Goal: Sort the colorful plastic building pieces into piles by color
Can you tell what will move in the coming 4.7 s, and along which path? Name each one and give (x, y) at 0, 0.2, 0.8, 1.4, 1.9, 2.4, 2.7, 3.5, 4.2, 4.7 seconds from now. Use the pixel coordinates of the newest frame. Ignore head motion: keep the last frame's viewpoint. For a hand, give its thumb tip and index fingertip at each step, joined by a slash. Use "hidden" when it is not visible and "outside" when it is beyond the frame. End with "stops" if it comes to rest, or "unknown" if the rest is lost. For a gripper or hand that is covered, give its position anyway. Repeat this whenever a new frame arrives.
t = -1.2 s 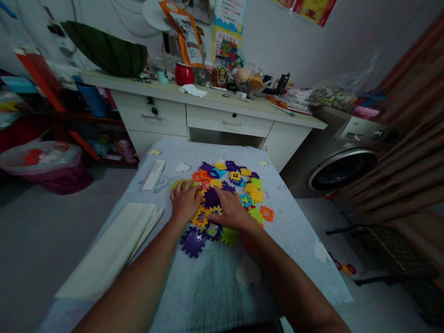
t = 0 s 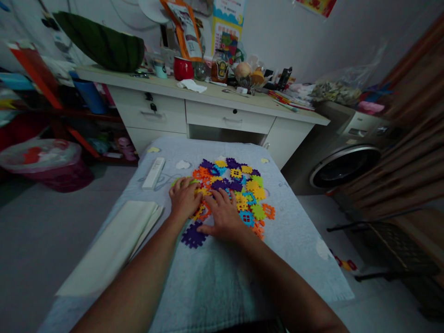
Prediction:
right hand: (199, 225)/(205, 195) (201, 221)/(207, 195) (196, 231)/(207, 195) (193, 234)/(205, 199) (199, 231)/(205, 199) (197, 231)/(205, 200) (198, 232)/(205, 200) (201, 234)/(204, 200) (197, 224)/(205, 199) (198, 227)/(205, 200)

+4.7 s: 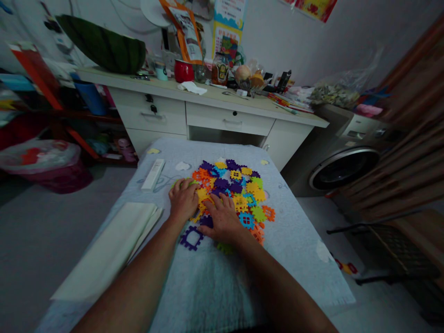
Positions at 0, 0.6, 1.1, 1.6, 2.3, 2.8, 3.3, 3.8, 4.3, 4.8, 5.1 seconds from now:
left hand: (195, 193)/(200, 188) (195, 193)/(200, 188) (195, 193)/(199, 187) (199, 192)/(199, 181) (204, 188)/(202, 180) (211, 194)/(209, 184) (204, 187)/(204, 179) (206, 190)/(204, 180) (209, 191)/(208, 183) (209, 190)/(207, 181) (208, 188)/(201, 174)
right hand: (197, 229)/(204, 202) (207, 213)/(209, 199) (224, 199)/(227, 189) (240, 188)/(246, 185) (253, 207)/(263, 190) (234, 203)/(243, 187) (214, 200)/(214, 185) (244, 251)/(246, 206) (236, 225)/(238, 202) (226, 210)/(228, 193) (220, 193)/(223, 186)

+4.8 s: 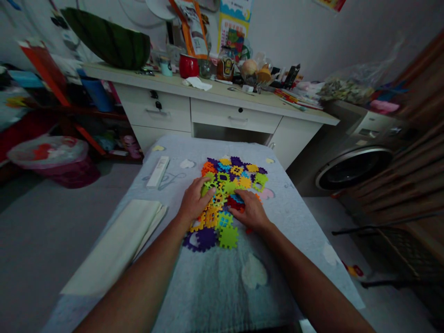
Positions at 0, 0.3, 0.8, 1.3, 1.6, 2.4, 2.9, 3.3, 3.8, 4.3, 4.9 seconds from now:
pile of colorful plastic building pieces: (224, 201) (224, 201) (223, 201) (221, 203) (220, 203) (221, 204) (219, 207) (220, 207) (219, 211) (221, 213) (221, 215)
purple lattice building piece: hidden hidden hidden hidden hidden hidden (230, 157) (230, 157) (230, 157) (225, 161) (220, 165)
left hand: (213, 189)/(212, 180) (212, 187)/(206, 173) (211, 187)/(205, 174) (212, 187)/(206, 175) (212, 187)/(207, 174) (207, 184)/(203, 173) (207, 187)/(201, 173) (206, 182)/(200, 172) (204, 180)/(202, 173) (207, 182)/(203, 174) (208, 183)/(204, 175)
right hand: (230, 209)/(233, 192) (225, 192)/(228, 185) (242, 163)/(241, 165) (236, 172)/(242, 166) (231, 176)/(233, 172) (224, 167)/(223, 166) (197, 162)/(202, 160) (209, 172)/(207, 169) (228, 188)/(230, 191) unknown

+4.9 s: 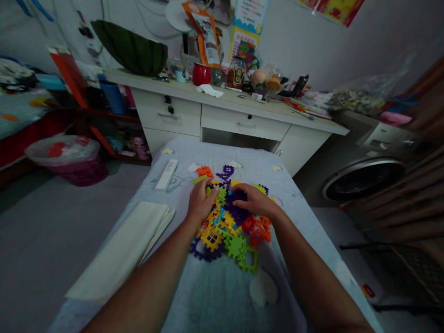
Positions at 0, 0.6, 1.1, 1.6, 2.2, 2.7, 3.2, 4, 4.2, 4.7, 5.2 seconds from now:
purple lattice building piece: (228, 170) (228, 170) (228, 170) (228, 170) (229, 168) (229, 167) (228, 169) (235, 159) stops
purple lattice building piece: hidden hidden hidden hidden hidden hidden hidden hidden hidden (233, 177) (237, 165)
orange building piece: (204, 172) (204, 172) (204, 172) (204, 172) (204, 172) (209, 174) (216, 177) stops
left hand: (216, 188)/(213, 179) (213, 187)/(210, 179) (210, 187)/(208, 180) (215, 188)/(214, 182) (214, 184)/(214, 181) (209, 183)/(204, 175) (214, 186)/(214, 183) stops
right hand: (233, 203)/(230, 192) (240, 211)/(230, 204) (257, 194)/(257, 187) (250, 191)/(249, 185) (228, 168)/(227, 163) (214, 181)/(209, 180) (236, 171)/(232, 164) (240, 168)/(236, 163) (240, 170)/(236, 162) (242, 180)/(238, 179) (241, 167)/(241, 166)

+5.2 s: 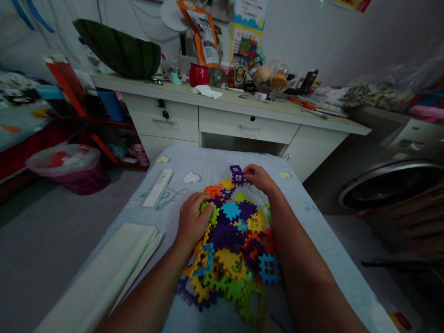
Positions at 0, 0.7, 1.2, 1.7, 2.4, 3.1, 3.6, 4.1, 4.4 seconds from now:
solid purple building piece: hidden hidden hidden hidden hidden hidden (247, 199) (243, 191) (245, 196)
yellow building piece: (228, 184) (228, 184) (229, 182) (237, 188) (235, 198) (232, 198) (229, 193) (225, 191) (225, 191)
light blue building piece: (230, 210) (230, 210) (230, 210) (230, 210) (230, 210) (230, 210) (230, 204) (227, 198) (227, 198)
right hand: (244, 177)/(244, 175) (243, 176)/(244, 171) (230, 189)/(228, 178) (242, 184)/(234, 183) (234, 192)/(231, 191) (238, 203)/(235, 197) (240, 193)/(237, 188) (240, 182)/(239, 179) (239, 187)/(237, 183)

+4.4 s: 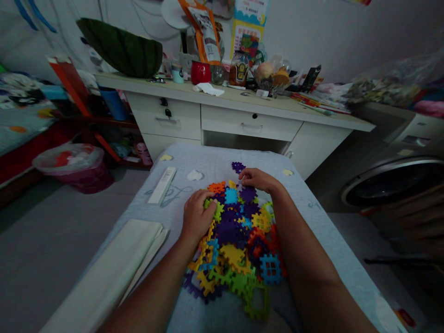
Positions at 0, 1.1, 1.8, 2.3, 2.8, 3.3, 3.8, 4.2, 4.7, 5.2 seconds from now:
solid purple building piece: (248, 193) (242, 181) (242, 173) (239, 168) stops
light blue building piece: (231, 195) (231, 195) (231, 195) (231, 195) (232, 194) (233, 191) (258, 167) (266, 172) stops
right hand: (242, 184)/(240, 181) (243, 172)/(243, 171) (247, 171)/(250, 171) (243, 173)/(243, 168) (238, 189)/(237, 187) (237, 188)/(235, 185) (260, 168)/(266, 166) (270, 173)/(273, 170) (266, 179)/(264, 174) (271, 179)/(268, 177)

